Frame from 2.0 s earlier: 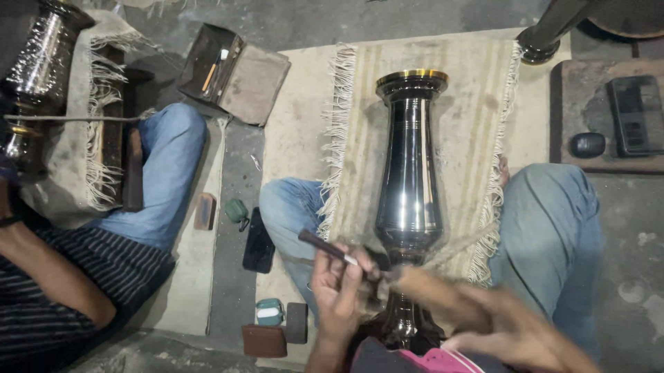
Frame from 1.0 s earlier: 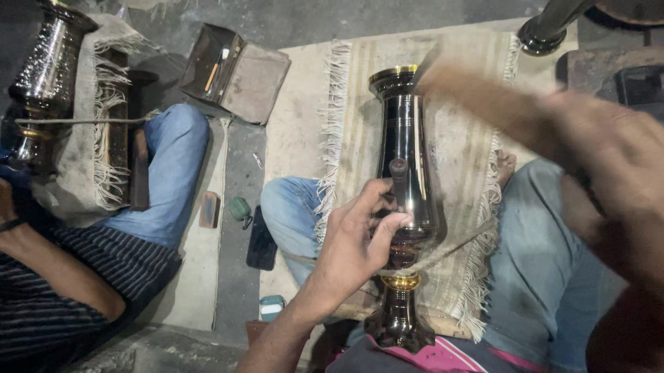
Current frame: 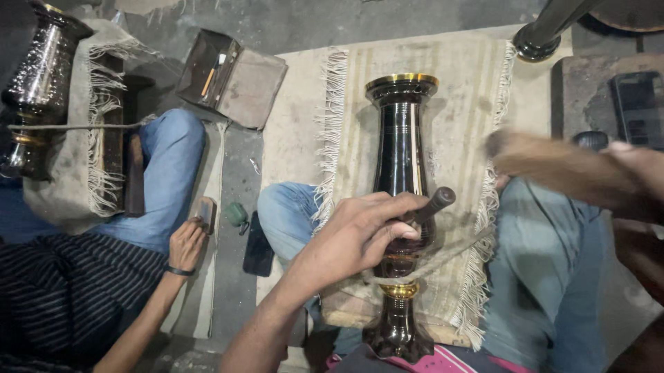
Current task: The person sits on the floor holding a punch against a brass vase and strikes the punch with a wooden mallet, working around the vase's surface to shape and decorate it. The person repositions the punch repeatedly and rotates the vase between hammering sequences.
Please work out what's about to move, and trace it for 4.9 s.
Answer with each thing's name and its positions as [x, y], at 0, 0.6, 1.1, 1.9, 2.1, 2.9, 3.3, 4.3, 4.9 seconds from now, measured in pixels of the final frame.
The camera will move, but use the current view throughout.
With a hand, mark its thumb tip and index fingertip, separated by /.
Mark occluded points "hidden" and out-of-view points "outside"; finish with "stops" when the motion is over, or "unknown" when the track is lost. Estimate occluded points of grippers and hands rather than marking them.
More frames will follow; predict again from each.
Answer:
dark metal punch: [427, 210] [374, 202] [435, 210] [428, 221] [420, 215] [388, 219] [374, 229] [409, 205] [419, 212]
wooden mallet stick: [571, 172] [463, 170] [586, 150] [548, 176] [511, 156] [451, 140] [399, 169] [488, 151] [627, 144]
left hand: [411, 229]/[422, 199] [390, 225]/[382, 203] [413, 235]/[427, 208] [405, 235]/[420, 209] [401, 234]/[407, 209] [391, 234]/[390, 223] [386, 240]/[380, 233] [403, 230]/[402, 204] [407, 232]/[414, 209]
right hand: [608, 211]/[592, 160] [545, 172]/[509, 129] [517, 194]/[562, 149] [568, 203]/[541, 149] [554, 198]/[526, 125] [532, 170]/[478, 124] [510, 191]/[459, 133] [579, 183]/[557, 123] [581, 207]/[576, 164]

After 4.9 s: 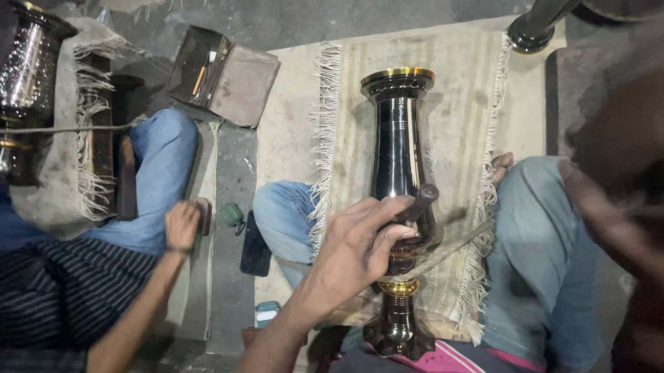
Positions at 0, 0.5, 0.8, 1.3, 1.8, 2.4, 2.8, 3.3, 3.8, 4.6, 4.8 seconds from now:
dark metal punch: [417, 208] [432, 220] [436, 229] [445, 246] [446, 264] [387, 205] [380, 202] [393, 211] [378, 230] [370, 216] [381, 213]
wooden mallet stick: [622, 135] [540, 174] [640, 196] [551, 242] [631, 242] [564, 164] [490, 114] [481, 104] [417, 191] [409, 131] [425, 119]
left hand: [406, 228]/[412, 205] [414, 236]/[423, 211] [409, 244]/[429, 217] [407, 251]/[434, 230] [385, 252]/[433, 243] [391, 229]/[386, 206] [385, 226]/[379, 201] [395, 231]/[387, 212] [392, 237]/[385, 222] [393, 232]/[374, 218] [395, 230]/[380, 214]
right hand: [578, 198]/[572, 156] [562, 209]/[565, 142] [591, 228]/[581, 185] [572, 246]/[592, 188] [567, 234]/[583, 193] [476, 194]/[511, 144] [512, 160]/[513, 84] [520, 159]/[490, 97] [519, 193]/[455, 142] [504, 163]/[468, 89] [521, 154]/[476, 90]

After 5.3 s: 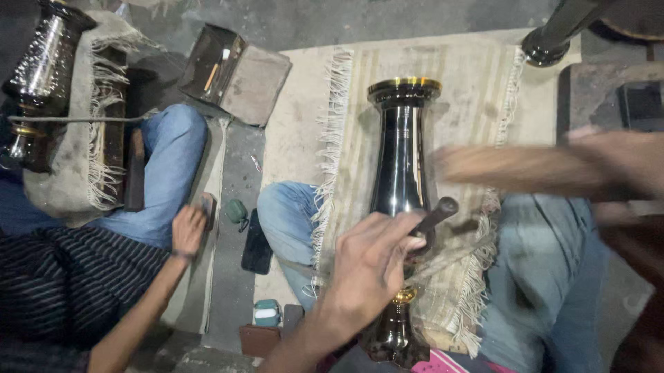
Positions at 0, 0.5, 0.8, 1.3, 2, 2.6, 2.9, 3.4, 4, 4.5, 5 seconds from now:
dark metal punch: [432, 220] [458, 244] [458, 260] [445, 228] [383, 222] [400, 230] [419, 241] [436, 277] [406, 231] [400, 237] [385, 239]
wooden mallet stick: [529, 171] [631, 229] [553, 258] [566, 237] [483, 151] [490, 195] [613, 207] [530, 268] [595, 146] [488, 207] [438, 190]
left hand: [408, 240]/[421, 215] [405, 248]/[448, 233] [418, 259]/[464, 245] [421, 253]/[444, 233] [387, 236]/[381, 223] [390, 245]/[400, 221] [396, 254]/[416, 227] [389, 264]/[430, 253] [390, 245]/[398, 222] [386, 245]/[411, 221] [392, 244]/[391, 233]
right hand: [563, 193]/[564, 146] [567, 252]/[573, 218] [574, 238]/[582, 229] [562, 239]/[575, 219] [526, 181]/[502, 93] [564, 204]/[527, 141] [586, 229]/[569, 159] [557, 243]/[566, 202] [530, 199]/[536, 147] [543, 201]/[522, 149] [514, 190]/[479, 134]

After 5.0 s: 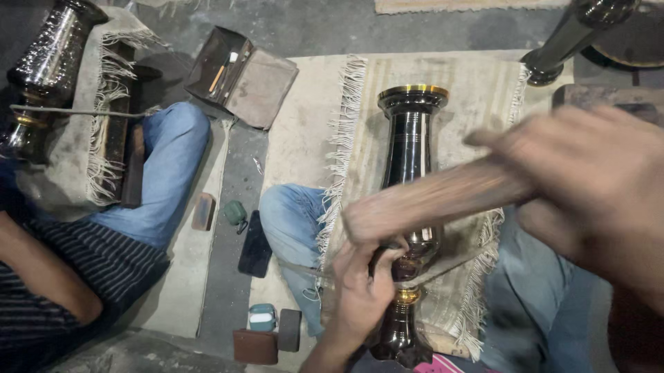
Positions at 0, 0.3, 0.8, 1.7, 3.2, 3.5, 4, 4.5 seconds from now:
dark metal punch: [386, 243] [382, 243] [339, 271] [327, 271] [414, 209] [426, 209] [421, 208] [401, 195]
wooden mallet stick: [441, 197] [431, 204] [395, 361] [407, 337] [533, 166] [527, 194] [586, 170] [565, 180]
left hand: [392, 249]/[392, 238] [382, 252]/[381, 244] [366, 281]/[353, 268] [352, 284]/[343, 267] [405, 231]/[405, 202] [408, 236]/[418, 208] [408, 236]/[414, 212] [403, 229]/[399, 200]
right hand: [513, 200]/[482, 144] [526, 213]/[484, 156] [435, 363]/[424, 337] [436, 366]/[421, 326] [573, 220]/[558, 148] [586, 235]/[571, 166] [574, 217]/[579, 152] [506, 221]/[538, 177]

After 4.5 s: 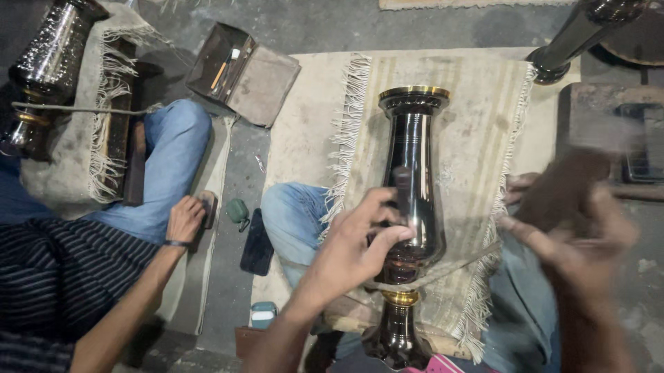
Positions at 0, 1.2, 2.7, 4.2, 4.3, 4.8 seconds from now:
dark metal punch: [404, 195] [431, 221] [379, 229] [438, 222] [442, 221] [456, 235]
wooden mallet stick: [571, 181] [607, 187] [419, 189] [632, 144] [542, 193] [646, 212]
left hand: [406, 229]/[402, 200] [411, 242]/[424, 214] [389, 240]/[385, 233] [420, 240]/[430, 213] [423, 241]/[433, 215] [430, 253]/[447, 227]
right hand: [509, 222]/[543, 178] [553, 194]/[548, 133] [525, 190]/[469, 140] [593, 212]/[592, 169] [589, 210]/[591, 170] [604, 223]/[607, 196]

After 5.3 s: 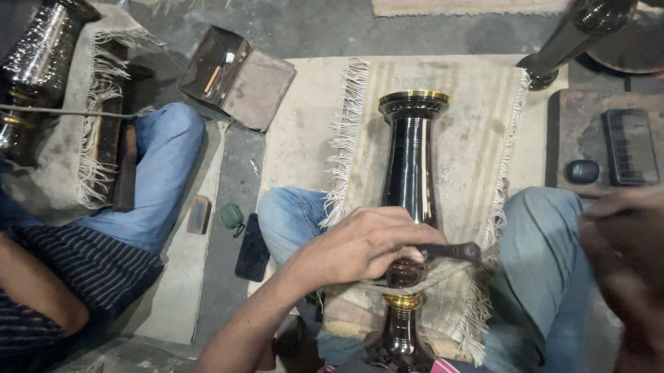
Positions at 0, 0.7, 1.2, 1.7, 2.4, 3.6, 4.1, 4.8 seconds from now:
dark metal punch: [448, 251] [448, 282] [394, 209] [387, 209] [389, 225] [383, 235] [383, 219] [420, 221]
wooden mallet stick: [631, 238] [561, 277] [571, 210] [483, 129] [496, 122] [436, 204] [448, 171] [599, 167]
left hand: [421, 259]/[443, 236] [395, 261]/[442, 258] [395, 237]/[388, 205] [396, 234]/[388, 207] [395, 239]/[385, 220] [395, 242]/[386, 227] [399, 237]/[383, 222] [404, 244]/[411, 218]
right hand: [587, 240]/[591, 200] [574, 270]/[574, 224] [488, 218]/[520, 178] [519, 175]/[512, 101] [546, 184]/[506, 129] [546, 211]/[499, 169] [532, 184]/[489, 119] [550, 211]/[560, 144]

